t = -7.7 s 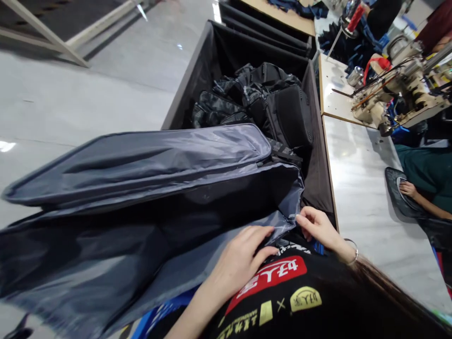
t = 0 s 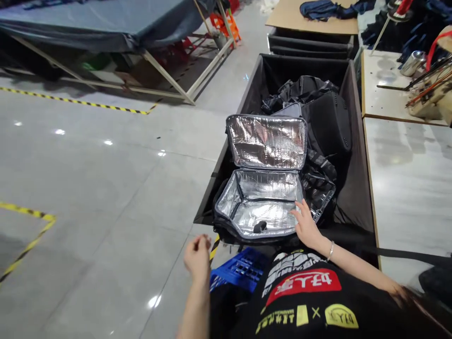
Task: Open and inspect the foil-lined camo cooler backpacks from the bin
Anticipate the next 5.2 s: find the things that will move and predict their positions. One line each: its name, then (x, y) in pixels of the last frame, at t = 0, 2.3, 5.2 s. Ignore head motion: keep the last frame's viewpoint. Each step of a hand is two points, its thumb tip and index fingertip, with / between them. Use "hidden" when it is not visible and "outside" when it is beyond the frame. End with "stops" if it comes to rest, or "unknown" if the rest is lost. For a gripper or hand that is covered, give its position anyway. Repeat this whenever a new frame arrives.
right hand: (301, 224)/(290, 214) (306, 198)/(300, 190) (296, 177)/(297, 178)

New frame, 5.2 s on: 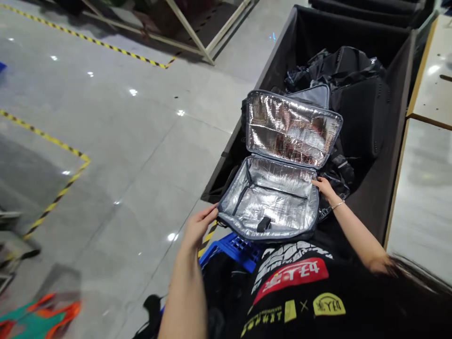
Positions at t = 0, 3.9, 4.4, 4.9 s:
foil-lined camo cooler backpack: (277, 184) (243, 222) (242, 221) (241, 219)
left hand: (220, 211)/(219, 205) (183, 217)/(183, 213) (183, 211)/(186, 206) (184, 212)/(187, 209)
right hand: (311, 182)/(312, 182) (302, 260)/(305, 236) (304, 257)/(307, 234) (304, 253)/(307, 232)

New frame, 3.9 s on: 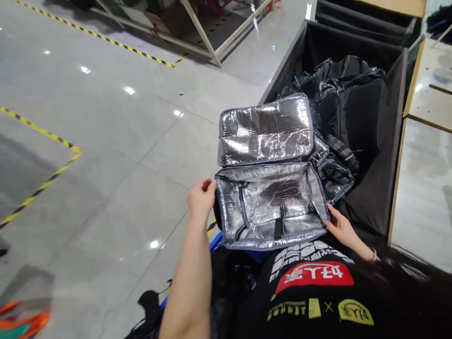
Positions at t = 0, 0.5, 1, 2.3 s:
left hand: (217, 181)/(214, 179) (216, 176)/(215, 175) (218, 176)/(217, 177) (239, 171)/(237, 168)
right hand: (325, 221)/(325, 203) (325, 220)/(325, 204) (325, 217)/(324, 202) (327, 205)/(331, 191)

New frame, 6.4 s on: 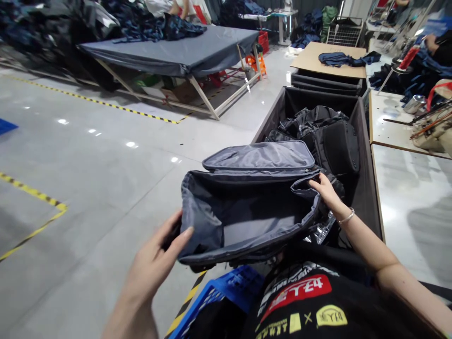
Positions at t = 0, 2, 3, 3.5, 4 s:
foil-lined camo cooler backpack: (251, 209) (259, 227) (261, 244) (260, 228) (267, 222)
left hand: (193, 229)/(185, 212) (187, 288)/(180, 312) (182, 319)/(175, 337) (234, 186)/(233, 183) unknown
right hand: (309, 180)/(308, 173) (332, 222)/(335, 223) (299, 230)/(301, 226) (328, 211)/(323, 212) (352, 205)/(349, 204)

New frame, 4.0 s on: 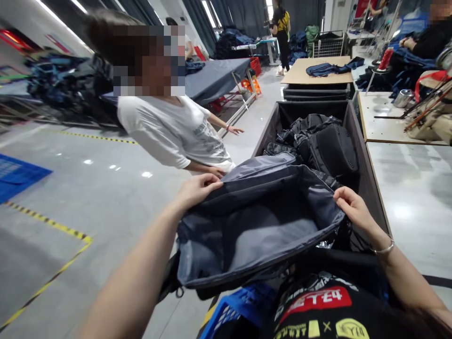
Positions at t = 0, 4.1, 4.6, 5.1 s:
foil-lined camo cooler backpack: (260, 224) hidden hidden (267, 247)

